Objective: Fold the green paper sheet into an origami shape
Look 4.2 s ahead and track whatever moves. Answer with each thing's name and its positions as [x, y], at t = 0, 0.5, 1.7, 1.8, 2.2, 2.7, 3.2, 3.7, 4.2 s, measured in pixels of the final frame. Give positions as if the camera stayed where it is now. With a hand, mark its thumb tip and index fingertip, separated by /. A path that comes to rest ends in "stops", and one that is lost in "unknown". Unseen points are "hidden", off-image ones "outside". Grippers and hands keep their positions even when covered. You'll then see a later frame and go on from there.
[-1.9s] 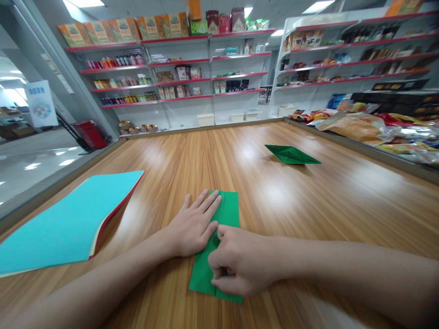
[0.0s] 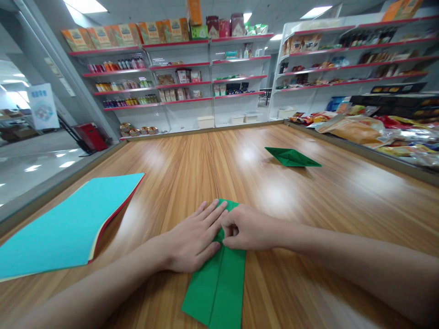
green folded paper sheet: [222, 253] [220, 257] [230, 257] [230, 257] [231, 259] [232, 259] [231, 255] [232, 254] [232, 251]
left hand: [221, 248]/[235, 214] [218, 252]/[233, 219] [231, 253]/[237, 216] unknown
right hand: [232, 239]/[232, 242] [228, 243]/[230, 244] [242, 216]/[244, 217] [241, 214]/[243, 214] [241, 206]/[248, 206] [242, 199]/[247, 200] [239, 205]/[247, 205] [239, 211]/[246, 214] [234, 231]/[243, 230]

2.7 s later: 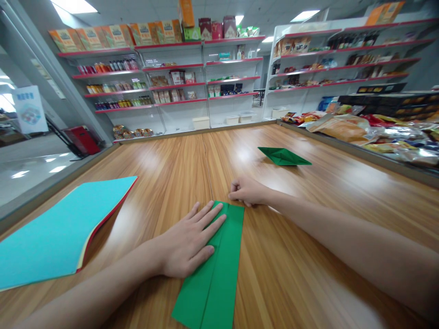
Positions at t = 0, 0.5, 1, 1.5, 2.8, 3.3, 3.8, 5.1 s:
green folded paper sheet: [217, 258] [218, 254] [218, 252] [218, 250] [217, 251] [218, 249] [218, 247] [214, 250]
right hand: [230, 198]/[235, 198] [227, 204]/[235, 203] [227, 210]/[234, 212] [221, 230]/[230, 228] [218, 259]/[227, 255] [216, 297]/[227, 287] [216, 328]/[224, 312] [220, 234]/[228, 232]

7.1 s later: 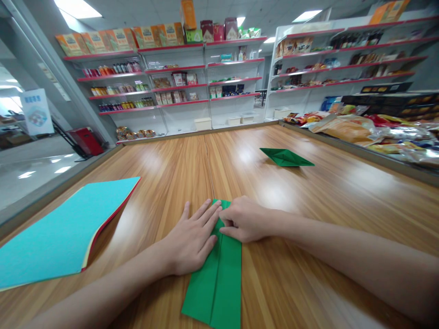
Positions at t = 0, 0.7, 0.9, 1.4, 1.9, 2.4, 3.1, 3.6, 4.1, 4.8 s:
right hand: [225, 230]/[233, 230] [222, 242]/[233, 241] [223, 252]/[232, 250] [221, 266]/[231, 262] [219, 284]/[229, 276] [216, 309]/[228, 294] [222, 249]/[228, 242] [226, 196]/[234, 200] [226, 197]/[234, 200] [223, 218]/[230, 218]

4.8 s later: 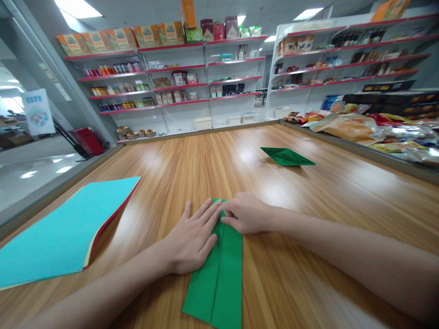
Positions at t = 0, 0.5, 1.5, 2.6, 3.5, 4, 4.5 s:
green folded paper sheet: [219, 253] [218, 253] [220, 252] [216, 223] [211, 221] [182, 232] [204, 178]
right hand: [225, 219]/[232, 219] [221, 239]/[233, 237] [219, 277]/[227, 268] [215, 227]/[229, 231] [230, 189]/[228, 184] [216, 204]/[214, 186] [230, 173]/[231, 176]

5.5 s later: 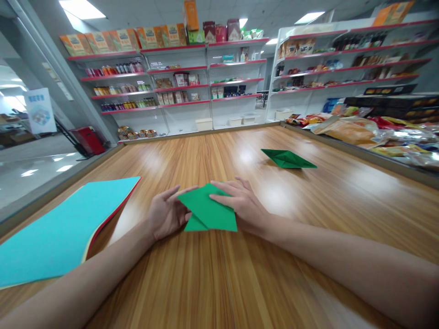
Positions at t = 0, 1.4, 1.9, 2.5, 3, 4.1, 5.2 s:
green folded paper sheet: [209, 207] [203, 190] [199, 191] [184, 223] [188, 216] [191, 223] [203, 228]
left hand: [185, 189]/[197, 187] [180, 202]/[191, 198] [176, 196]/[181, 198] [192, 225]/[180, 231] [190, 207]/[196, 211] [199, 201]/[197, 215] [192, 196]/[182, 180]
right hand: [221, 206]/[209, 200] [227, 204]/[211, 196] [221, 194]/[217, 192] [213, 204]/[216, 207] [205, 191]/[201, 185] [196, 215]/[191, 200] [205, 205]/[199, 206]

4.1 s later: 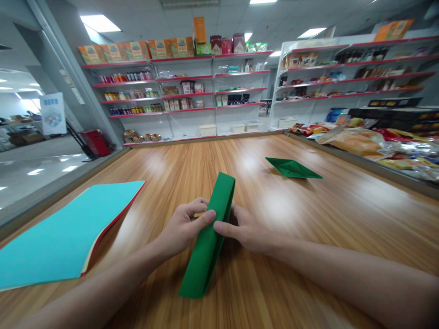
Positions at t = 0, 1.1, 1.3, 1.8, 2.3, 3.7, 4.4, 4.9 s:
green folded paper sheet: [209, 234] [218, 240] [218, 235] [202, 204] [201, 204] [202, 254] [206, 266] [206, 270]
left hand: [218, 213]/[215, 227] [207, 206]/[195, 189] [207, 210]/[208, 203] [188, 197]/[189, 193] [193, 202]/[196, 198] [204, 219]/[204, 231] [217, 228]/[218, 248] [216, 231]/[217, 254]
right hand: [215, 226]/[207, 210] [222, 216]/[213, 216] [219, 217]/[214, 215] [237, 190]/[215, 207] [216, 208]/[214, 217] [219, 214]/[221, 235] [218, 216]/[230, 240] [224, 207]/[232, 236]

